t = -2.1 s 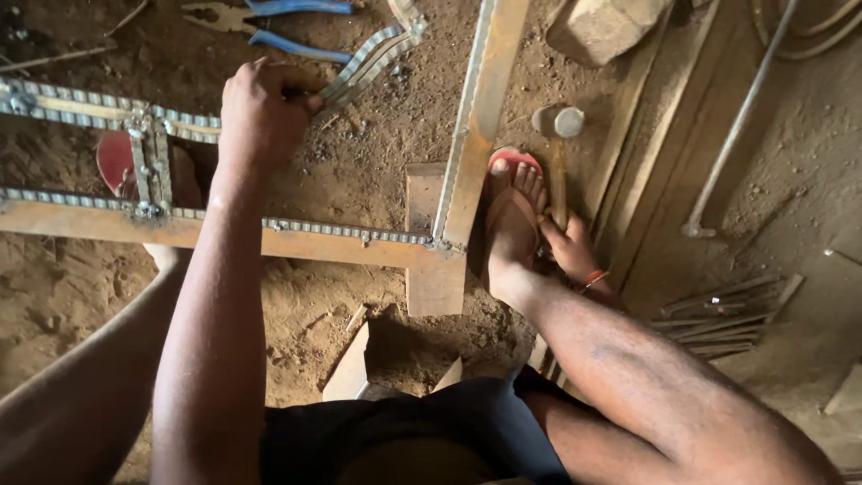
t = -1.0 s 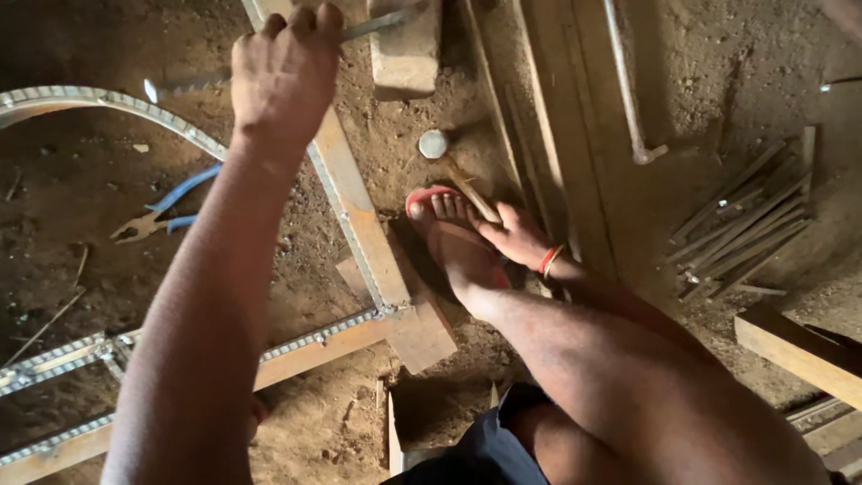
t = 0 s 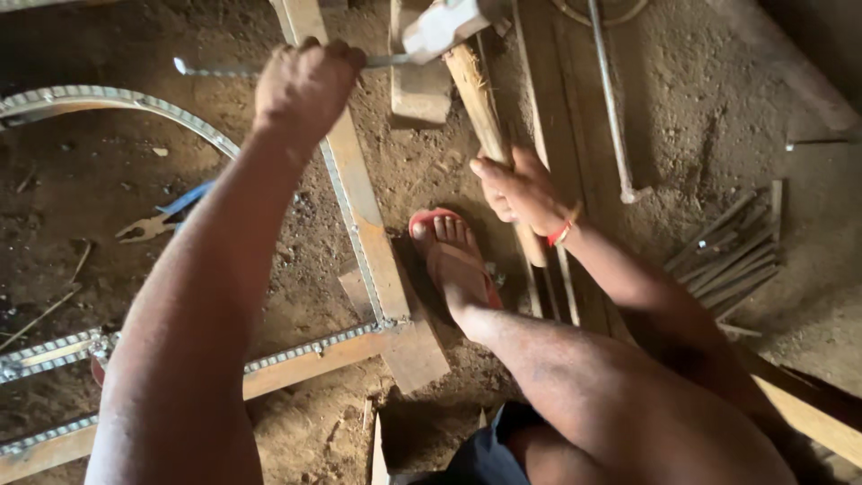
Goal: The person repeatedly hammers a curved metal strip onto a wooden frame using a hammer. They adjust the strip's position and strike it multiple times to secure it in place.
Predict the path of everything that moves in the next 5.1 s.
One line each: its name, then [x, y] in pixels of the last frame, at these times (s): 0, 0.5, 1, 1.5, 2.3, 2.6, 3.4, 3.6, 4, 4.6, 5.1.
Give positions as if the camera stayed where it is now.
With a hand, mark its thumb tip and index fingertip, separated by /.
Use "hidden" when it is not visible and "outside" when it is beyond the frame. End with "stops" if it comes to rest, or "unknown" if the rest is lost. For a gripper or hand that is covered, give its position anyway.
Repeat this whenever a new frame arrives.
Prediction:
curved ribbed metal strip: [310, 67] [302, 50] [304, 51] [285, 146] [211, 263] [212, 263] [206, 271] stops
wooden-handled hammer: [474, 101] [627, 104] [549, 89] [462, 180] [469, 182] stops
left hand: [328, 83]/[338, 63] [328, 71]/[338, 50] [330, 67]/[339, 45] [301, 148]/[300, 135] [230, 255]/[219, 239] [232, 255]/[220, 244] [226, 251]/[210, 240] [226, 251]/[215, 241] stops
right hand: [474, 169]/[477, 169] [525, 127]/[531, 137] [499, 130]/[505, 146] [477, 229]/[489, 231] [484, 230]/[490, 227] [485, 231]/[491, 228] [479, 231]/[484, 226] stops

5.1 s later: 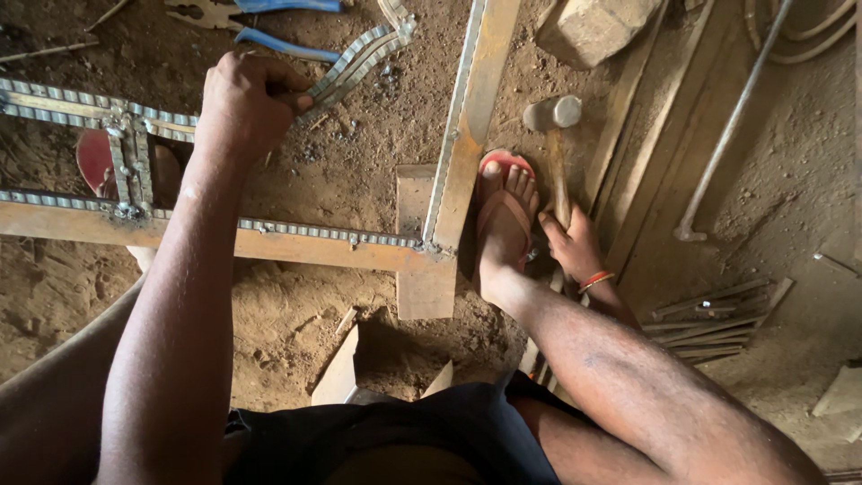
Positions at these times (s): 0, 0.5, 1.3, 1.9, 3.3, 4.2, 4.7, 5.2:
curved ribbed metal strip: [280, 108] [300, 94] outside outside [398, 37] [282, 99] stops
wooden-handled hammer: [558, 162] [564, 165] [561, 168] outside [575, 166] [570, 161] stops
left hand: [307, 96]/[303, 82] [325, 91]/[320, 74] outside outside [409, 50]/[411, 50] [308, 95]/[306, 79] stops
right hand: [541, 216]/[549, 216] [547, 218]/[555, 221] [551, 217]/[563, 209] outside [558, 212]/[572, 220] [554, 213]/[563, 215] stops

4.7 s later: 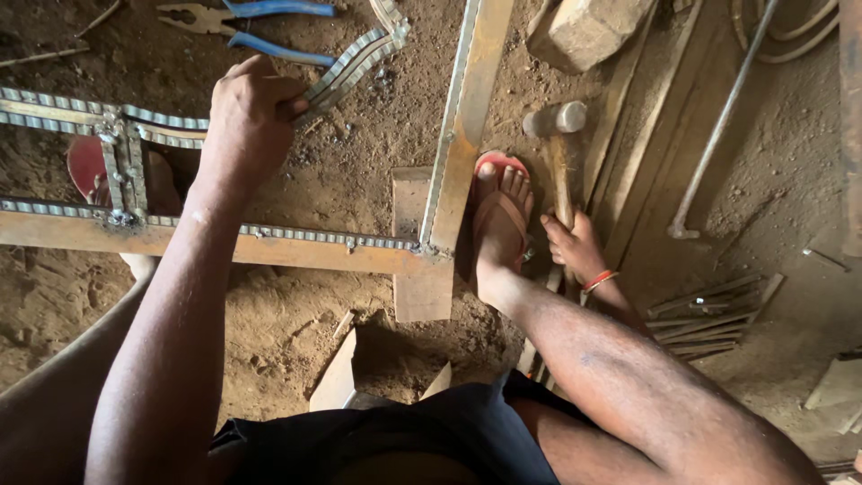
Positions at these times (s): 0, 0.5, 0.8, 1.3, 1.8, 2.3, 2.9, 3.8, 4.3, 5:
curved ribbed metal strip: [280, 110] [280, 108] [278, 111] [278, 111] [281, 110] [280, 108] [273, 109] [435, 118] [650, 78] [610, 20]
wooden-handled hammer: [559, 168] [557, 167] [557, 169] [556, 172] [559, 172] [559, 171] [558, 169] [583, 142] [583, 142] [532, 178]
left hand: [305, 99]/[304, 87] [305, 99]/[304, 89] [305, 104]/[304, 91] [306, 100]/[307, 94] [307, 100]/[309, 92] [305, 100]/[307, 92] [308, 94]/[308, 97] [458, 129]/[463, 139] [628, 137]/[623, 92] [590, 54]/[588, 74]
right hand: [543, 220]/[550, 220] [542, 222]/[549, 222] [540, 221]/[546, 221] [539, 222]/[549, 221] [541, 222]/[549, 221] [543, 222]/[549, 221] [540, 220]/[548, 217] [541, 199]/[575, 161] [588, 150]/[589, 133] [516, 231]/[522, 239]

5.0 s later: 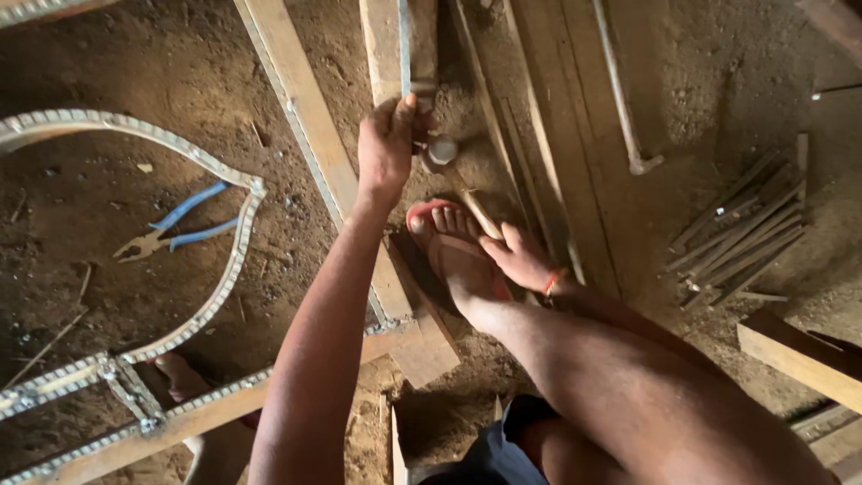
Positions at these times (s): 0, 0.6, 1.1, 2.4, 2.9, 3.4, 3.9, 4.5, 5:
curved ribbed metal strip: [405, 67] [407, 71] [413, 80] [447, 118] [357, 266] [178, 279] [213, 288] [226, 296] [225, 294]
wooden-handled hammer: [467, 195] [540, 113] [519, 89] [517, 121] stops
left hand: [408, 102]/[425, 110] [412, 92]/[426, 102] [422, 123]/[431, 143] [458, 248]/[459, 224] [385, 272]/[387, 258] [184, 305]/[173, 299] [217, 285]/[216, 273] [226, 295]/[221, 279] [225, 294]/[223, 280]
right hand: [482, 247]/[496, 248] [504, 163]/[506, 161] [506, 156]/[510, 153] [454, 191]/[442, 186] [426, 248]/[409, 236] [481, 244]/[471, 217] [499, 240]/[488, 222] [496, 242]/[482, 231] [495, 240]/[482, 230]

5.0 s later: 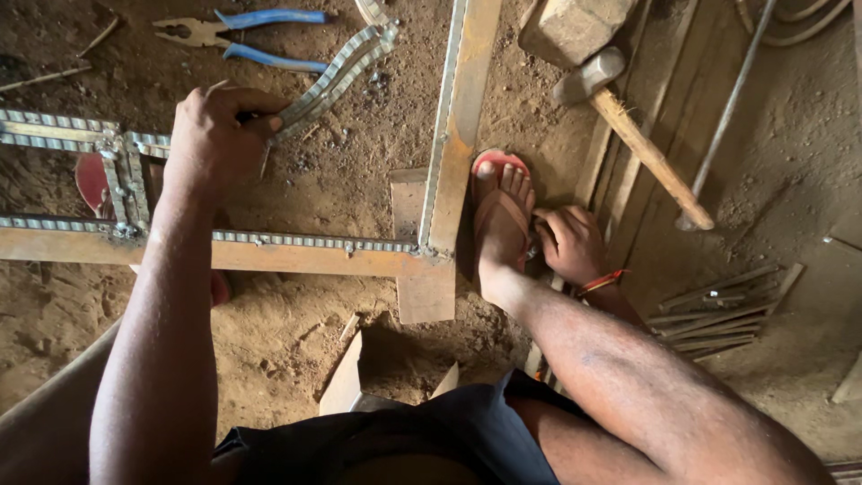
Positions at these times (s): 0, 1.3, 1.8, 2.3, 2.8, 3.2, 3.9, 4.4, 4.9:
left hand: [276, 119]/[283, 103] [292, 100]/[286, 99] [295, 100]/[288, 99] [294, 103]/[288, 96] [290, 102]/[287, 100] [288, 103]/[286, 103] [275, 97]/[285, 116] [309, 154]/[280, 100] [324, 146]/[279, 104]

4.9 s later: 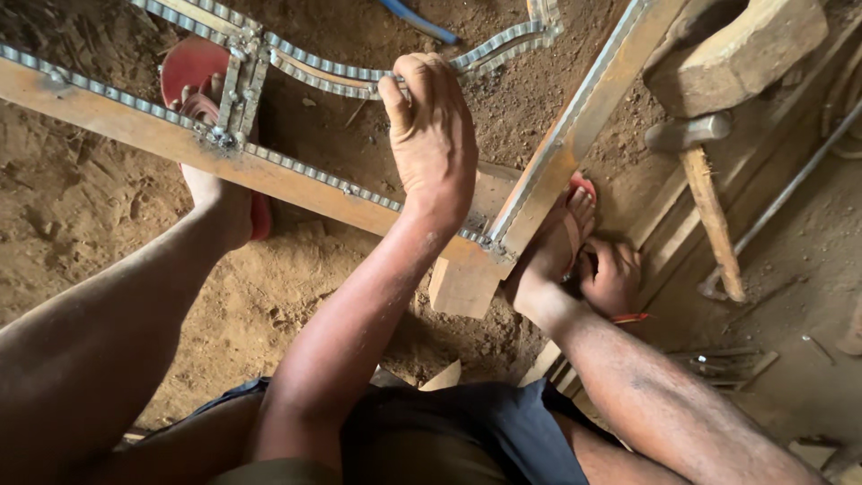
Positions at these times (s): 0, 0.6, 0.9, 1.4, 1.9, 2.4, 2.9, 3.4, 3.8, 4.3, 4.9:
curved ribbed metal strip: [407, 74] [419, 77] [437, 80] [430, 76] [434, 75] [432, 85] [436, 86] [437, 72] [419, 71] [446, 71] [748, 153]
wooden-handled hammer: [704, 191] [704, 191] [752, 208] [752, 248] [748, 244] [741, 243] stops
large hexagonal metal nut: [738, 54] [738, 54] [738, 54] [738, 54] [738, 54] [710, 96] [716, 91] [711, 102] [693, 93] [708, 110] [813, 131]
left hand: [434, 116]/[414, 62] [440, 99]/[439, 71] [449, 87]/[448, 75] [437, 87]/[440, 68] [447, 88]/[450, 69] [460, 95]/[456, 73] [452, 98]/[449, 78] [439, 92]/[448, 61] [434, 99]/[426, 48] [435, 85]/[452, 67] [699, 205]/[725, 197]
right hand: [585, 256]/[589, 239] [721, 166]/[768, 147] [699, 158]/[774, 132] [727, 253]/[747, 243] [762, 234]/[805, 218] [765, 79]/[756, 78] [724, 70]/[728, 74] [668, 162]/[694, 130] [628, 162]/[670, 123] [642, 174]/[684, 135] [681, 250]/[659, 228]

